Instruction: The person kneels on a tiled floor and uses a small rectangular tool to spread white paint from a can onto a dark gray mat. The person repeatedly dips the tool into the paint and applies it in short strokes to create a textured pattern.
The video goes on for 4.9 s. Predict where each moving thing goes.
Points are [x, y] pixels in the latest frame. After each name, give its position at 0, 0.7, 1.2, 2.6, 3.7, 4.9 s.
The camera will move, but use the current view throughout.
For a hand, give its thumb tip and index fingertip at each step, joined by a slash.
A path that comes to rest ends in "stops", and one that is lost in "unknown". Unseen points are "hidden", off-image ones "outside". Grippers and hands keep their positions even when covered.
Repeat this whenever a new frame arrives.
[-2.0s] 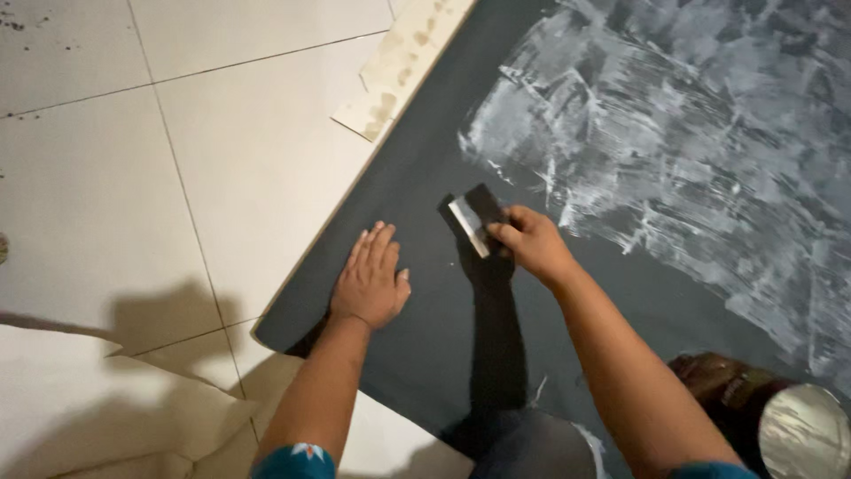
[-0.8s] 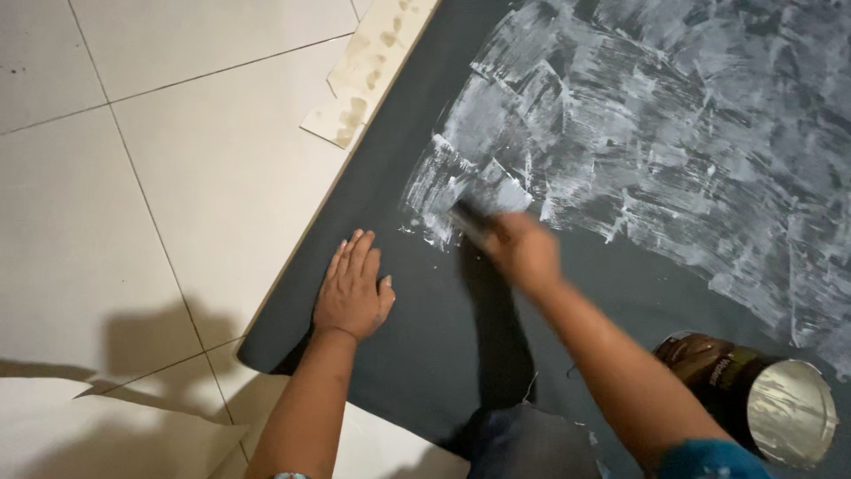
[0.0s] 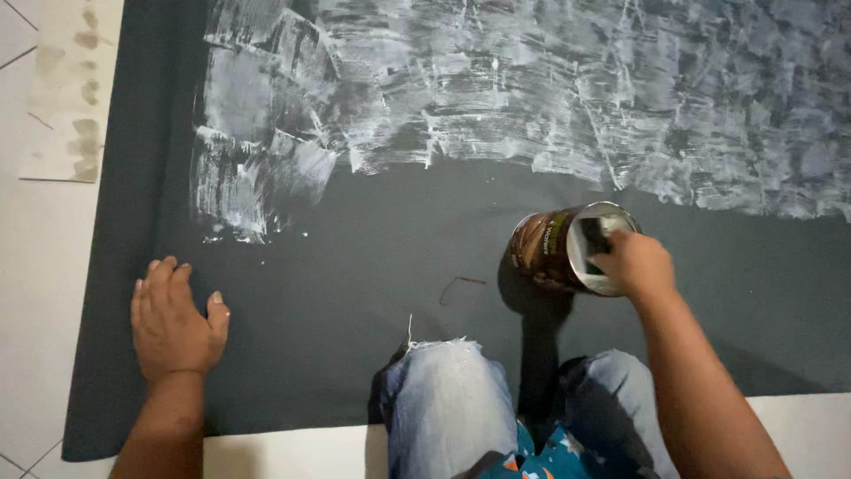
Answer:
small black rectangular paint scraper: [590, 243] [483, 212] [330, 257] [476, 176] [648, 302] [545, 235]
brown can of white paint: [569, 249] [569, 249] [569, 249] [569, 249] [607, 256] [554, 387]
left hand: [214, 298]/[183, 267] [220, 295]/[188, 264] [222, 296]/[193, 265] [219, 296]/[189, 265] [545, 258]/[521, 238] [473, 360]/[463, 323]
right hand: [592, 262]/[609, 248] [505, 219]/[507, 207] [359, 263]/[354, 248] [477, 183]/[488, 173] [660, 321]/[653, 311] [555, 251]/[552, 248]

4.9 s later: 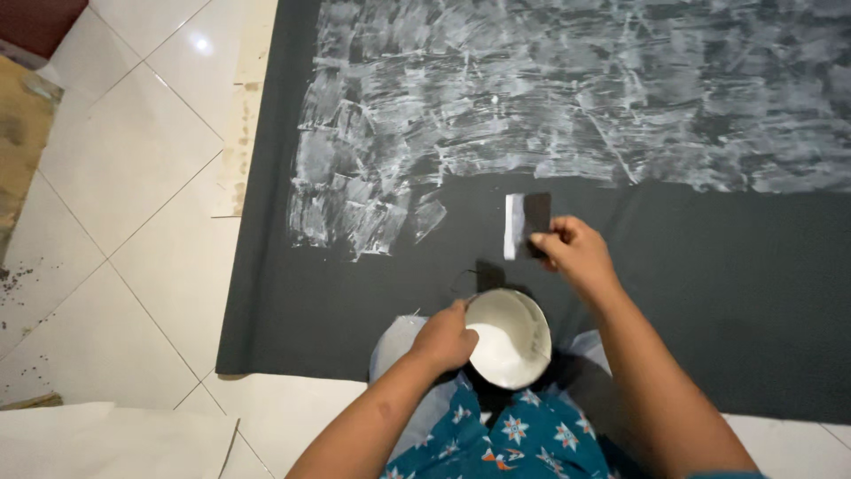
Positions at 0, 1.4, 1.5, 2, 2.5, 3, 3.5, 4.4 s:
small black rectangular paint scraper: [528, 225] [573, 230] [553, 261] [474, 307] [537, 241] [536, 227] [505, 234] [484, 306]
brown can of white paint: [507, 338] [497, 324] [498, 324] [491, 316] [492, 332] [497, 320] [499, 318] [491, 321]
left hand: [468, 332]/[467, 305] [472, 325]/[469, 289] [470, 327]/[469, 292] [461, 319]/[455, 280] [462, 327]/[465, 292] [465, 327]/[467, 293] [466, 327]/[465, 294] [461, 314]/[458, 287]
right hand: [535, 237]/[541, 237] [584, 239]/[591, 243] [570, 272]/[574, 270] [489, 312]/[488, 306] [546, 248]/[550, 243] [534, 235]/[550, 231] [521, 246]/[529, 233] [506, 313]/[509, 311]

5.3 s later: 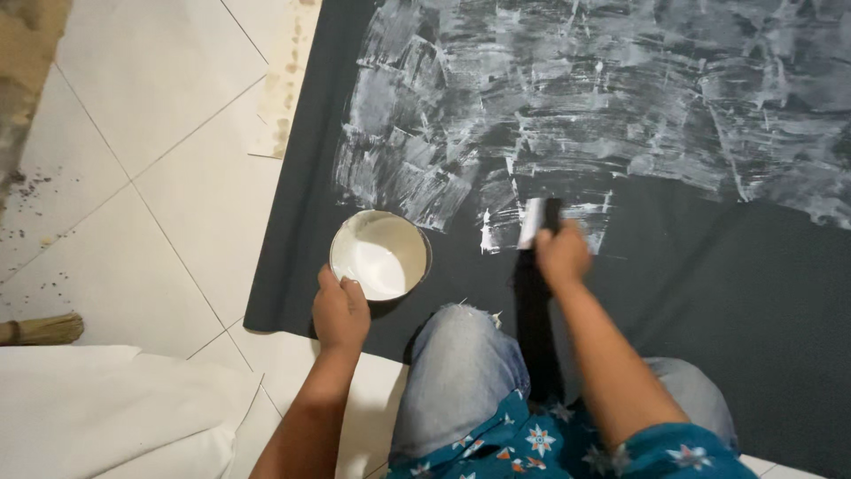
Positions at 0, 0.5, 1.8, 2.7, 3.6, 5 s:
small black rectangular paint scraper: [540, 221] [515, 186] [696, 226] [811, 326] outside outside
brown can of white paint: [380, 257] [382, 260] [373, 259] [498, 257] outside outside
left hand: [348, 279]/[335, 263] [350, 280]/[330, 268] [344, 281]/[330, 269] [463, 273]/[456, 262] [720, 373]/[697, 322] [532, 294]/[496, 313]
right hand: [533, 231]/[547, 227] [510, 196]/[522, 189] [694, 237]/[713, 234] [818, 338]/[815, 321] outside outside

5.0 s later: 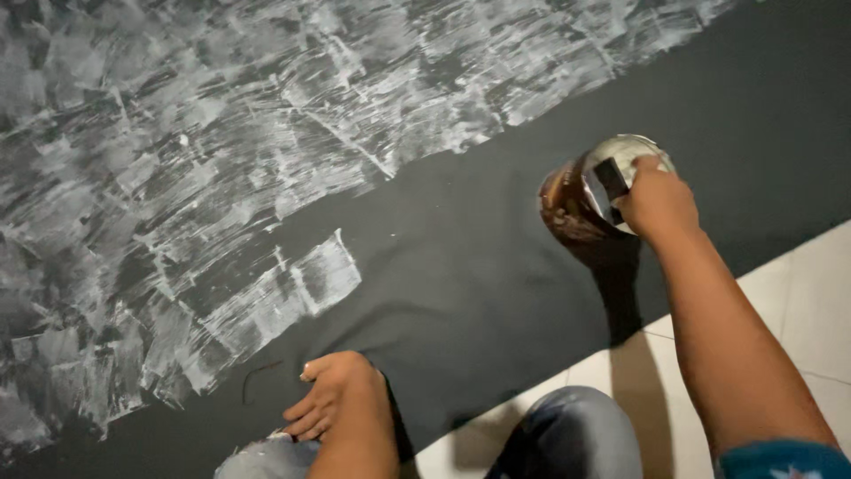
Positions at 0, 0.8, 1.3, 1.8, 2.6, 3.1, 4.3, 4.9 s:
small black rectangular paint scraper: [608, 182] [423, 234] [336, 275] [392, 193] [629, 171] [672, 170] [322, 213] [199, 319]
right hand: [621, 199]/[637, 166] [430, 241]/[444, 226] [355, 293]/[357, 278] [402, 215]/[402, 200] [637, 190]/[655, 173] [644, 180]/[671, 165] [341, 223]/[347, 205] [225, 325]/[224, 317]

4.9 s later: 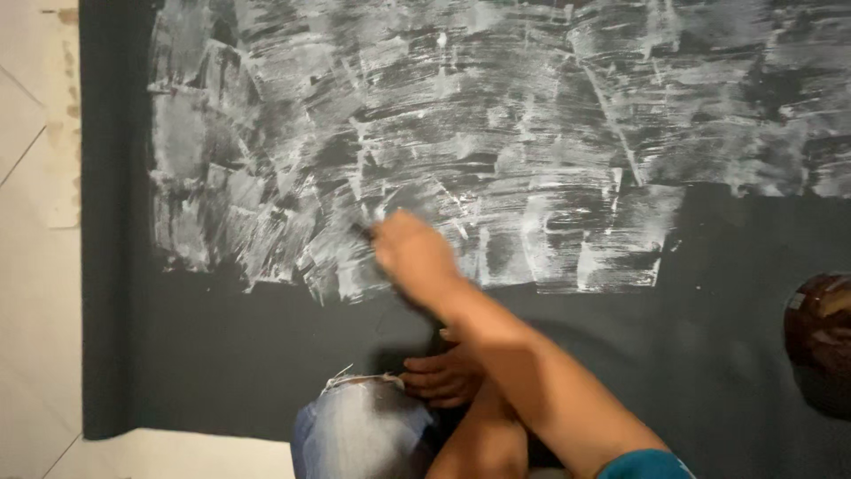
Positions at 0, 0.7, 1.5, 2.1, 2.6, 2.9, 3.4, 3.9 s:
small black rectangular paint scraper: [368, 229] [769, 290] outside [816, 217] [787, 247] [617, 278] [676, 269] [733, 293]
right hand: [389, 247]/[389, 237] [769, 312]/[790, 311] outside [812, 217]/[837, 217] [767, 259]/[782, 256] [635, 300]/[649, 287] [684, 287]/[695, 280] [712, 303]/[745, 303]

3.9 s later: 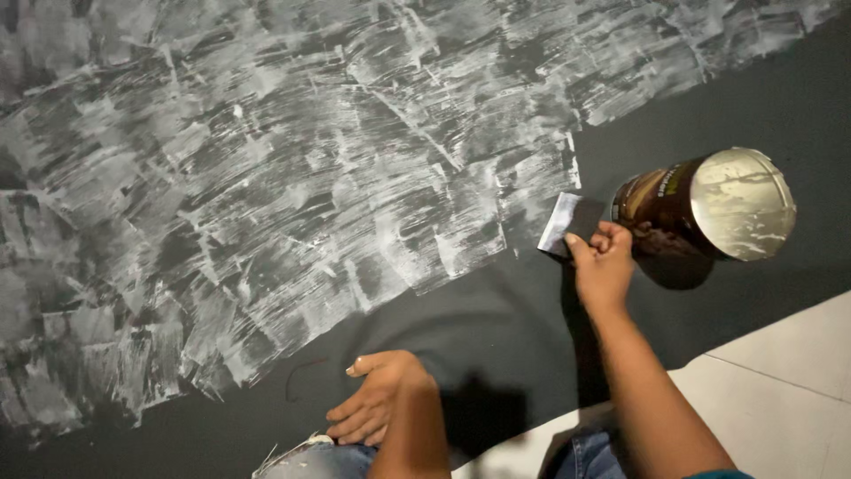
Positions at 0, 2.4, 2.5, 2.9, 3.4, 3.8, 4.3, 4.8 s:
right hand: [565, 241]/[591, 229] [728, 225]/[754, 198] [733, 222]/[760, 195] [733, 228]/[759, 200] [732, 236]/[760, 201] [738, 270]/[790, 203] [736, 271]/[786, 205] [731, 256]/[777, 186]

